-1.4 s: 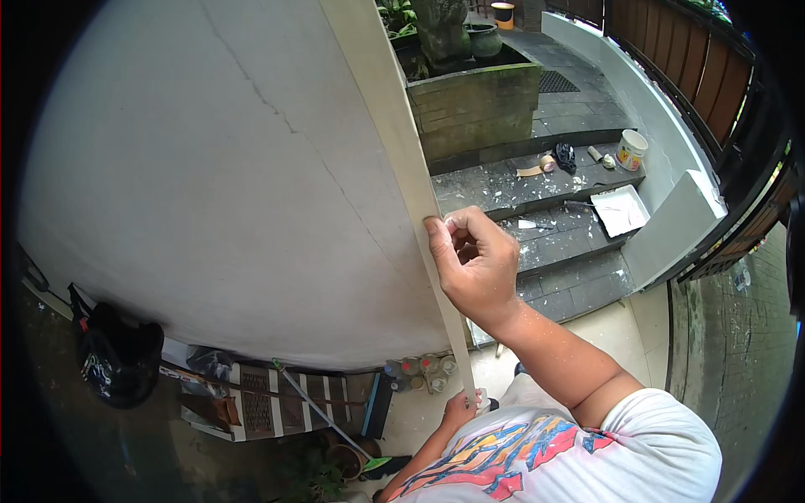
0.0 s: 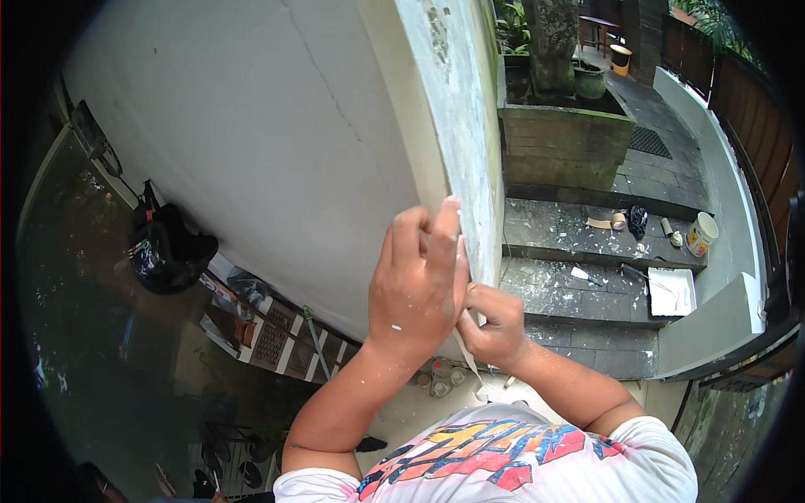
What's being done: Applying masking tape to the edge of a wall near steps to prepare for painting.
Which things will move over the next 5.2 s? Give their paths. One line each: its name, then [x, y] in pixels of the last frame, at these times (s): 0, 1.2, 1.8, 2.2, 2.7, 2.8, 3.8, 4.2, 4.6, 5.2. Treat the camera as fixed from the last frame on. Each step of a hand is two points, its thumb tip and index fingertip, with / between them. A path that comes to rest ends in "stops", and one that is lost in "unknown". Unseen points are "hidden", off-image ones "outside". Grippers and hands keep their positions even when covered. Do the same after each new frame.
long cream masking tape strip: [463, 337] [464, 274] [477, 297] [510, 360] [523, 364] [530, 362] [592, 394] [601, 412] [613, 379] [539, 306]
left hand: [457, 251]/[456, 201] [413, 85]/[416, 46] [415, 68]/[426, 35] [431, 96]/[355, 28] [518, 288]/[459, 221] [537, 391]/[533, 358] [590, 389]/[600, 381] [588, 410]/[604, 399] [580, 412]/[590, 406] [516, 392]/[527, 388]
right hand: [451, 306]/[452, 304] [426, 135]/[422, 167] [372, 253]/[381, 255] [512, 306]/[514, 316] [536, 325]/[539, 321] [536, 329]/[539, 324] [579, 400]/[597, 371] [606, 415]/[615, 404] [656, 344]/[666, 333] [568, 206]/[563, 190]

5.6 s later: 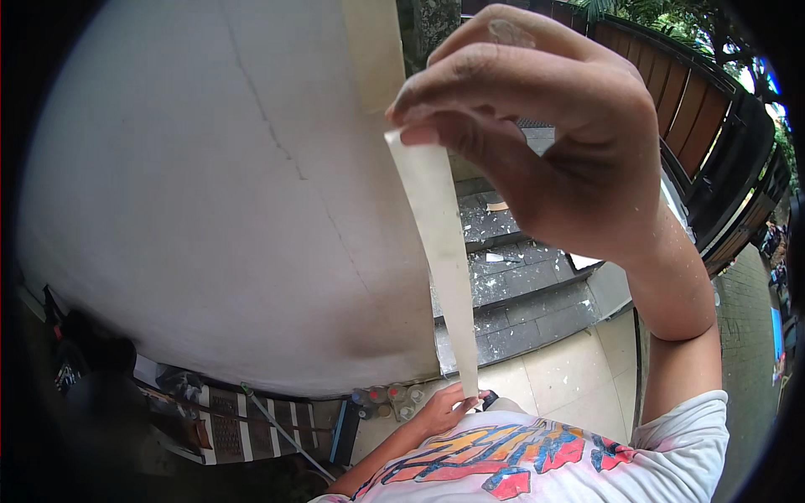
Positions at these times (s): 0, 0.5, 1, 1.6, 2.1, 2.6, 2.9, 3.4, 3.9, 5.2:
long cream masking tape strip: [450, 270] [426, 242] [412, 243] [391, 245] [389, 238] [407, 228] [408, 234] [403, 241] [408, 246] [409, 251]
left hand: [477, 401]/[487, 390] [451, 392]/[460, 386] [440, 386]/[450, 380] [430, 373]/[438, 371] [429, 366]/[435, 364] [437, 368]/[436, 353] [439, 380]/[440, 369] [443, 403]/[445, 401] [453, 408]/[457, 405] [451, 407]/[452, 407]
right hand: [433, 124]/[399, 121] [392, 87]/[370, 67] [393, 86]/[373, 78] [409, 112]/[396, 73] [420, 101]/[429, 43] [396, 138]/[413, 58] [399, 160]/[419, 93] [408, 198]/[424, 132] [410, 197]/[419, 155] [410, 222]/[435, 196]

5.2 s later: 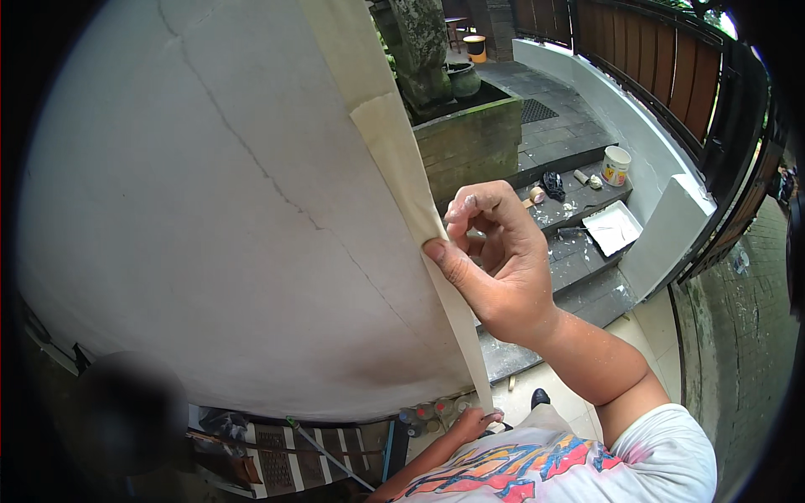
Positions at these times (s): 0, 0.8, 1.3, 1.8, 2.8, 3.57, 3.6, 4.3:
long cream masking tape strip: [439, 270] [455, 260] [456, 263] [444, 262] [436, 266] [423, 271] [420, 271] [420, 290]
left hand: [500, 416]/[501, 415] [503, 420]/[505, 416] [502, 420]/[503, 416] [491, 403]/[493, 401] [488, 410]/[494, 409] [484, 409]/[489, 407] [485, 411]/[489, 408] [494, 417]/[499, 413]
right hand: [434, 250]/[456, 220] [410, 114]/[390, 97] [402, 108]/[372, 94] [413, 103]/[357, 112] [348, 79]/outside [397, 192]/[430, 192] [398, 191]/[429, 194] [415, 252]/[445, 238]

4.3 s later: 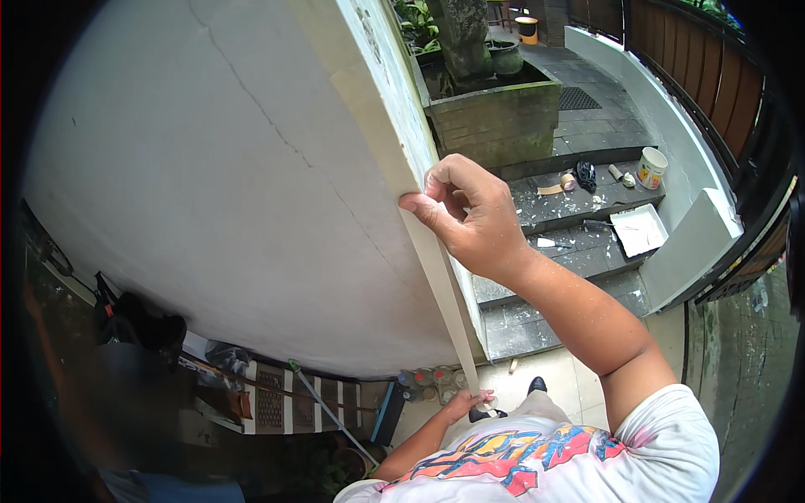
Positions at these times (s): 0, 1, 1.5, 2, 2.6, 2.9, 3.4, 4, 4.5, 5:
long cream masking tape strip: [428, 251] [457, 252] [463, 252] [461, 254] [449, 258] [442, 264] [436, 267] [435, 270] [441, 272] [446, 269]
right hand: [408, 204]/[437, 196] [442, 229]/[455, 235] [441, 231]/[460, 235] [441, 233]/[463, 239] [435, 239]/[458, 244] [433, 241]/[456, 247] [432, 243]/[453, 248] [431, 247]/[451, 249] [434, 247]/[454, 250] [438, 245]/[457, 246]

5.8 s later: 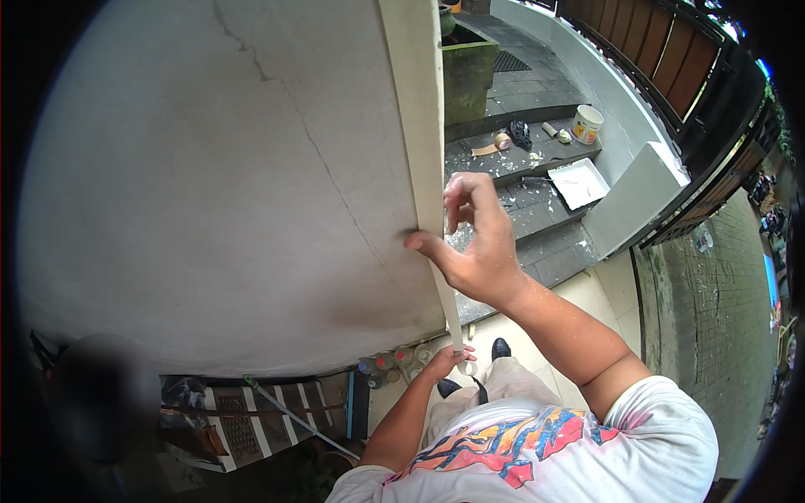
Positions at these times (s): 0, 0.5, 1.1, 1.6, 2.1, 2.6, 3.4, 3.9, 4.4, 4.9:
long cream masking tape strip: [433, 229] [424, 243] [414, 237] [386, 206] [416, 211] [588, 312] [571, 254] [501, 211] [431, 178] [451, 190]
left hand: [470, 352]/[473, 350] [475, 374]/[477, 368] [381, 325]/[381, 314] [415, 215]/[400, 175] [374, 149]/[305, 96] [556, 289]/[584, 267] [569, 251]/[597, 212] [589, 360]/[607, 374] [471, 284]/[433, 260] [454, 307]/[440, 305]
right hand: [413, 239]/[457, 202] [436, 240]/[445, 250] [427, 248]/[431, 247] [419, 266]/[428, 264] [434, 266]/[444, 261] [540, 281]/[488, 211] [559, 270]/[543, 252] [473, 109]/[471, 118] [427, 56]/[429, 93] [431, 12]/outside

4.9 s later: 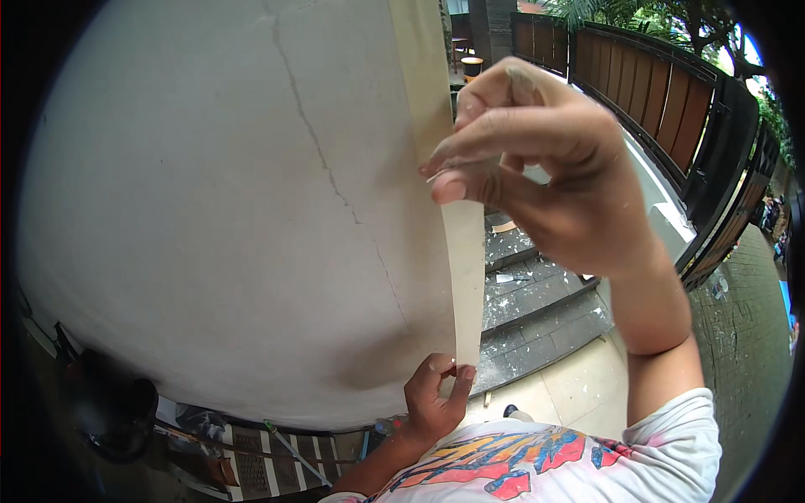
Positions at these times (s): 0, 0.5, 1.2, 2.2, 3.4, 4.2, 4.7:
long cream masking tape strip: [467, 283] [458, 265] [446, 261] [437, 255] [439, 256] [419, 266] [418, 282]
left hand: [468, 370]/[457, 368] [468, 370]/[459, 366] [459, 362]/[450, 354] [455, 351]/[444, 350] [456, 360]/[456, 353] [448, 365]/[450, 357] [448, 364]/[450, 356]
right hand: [454, 184]/[450, 164] [453, 150]/[435, 141] [473, 99]/[443, 80] [442, 148]/[433, 127] [444, 171]/[430, 128] [429, 171]/[447, 189] [426, 215]/[445, 202]

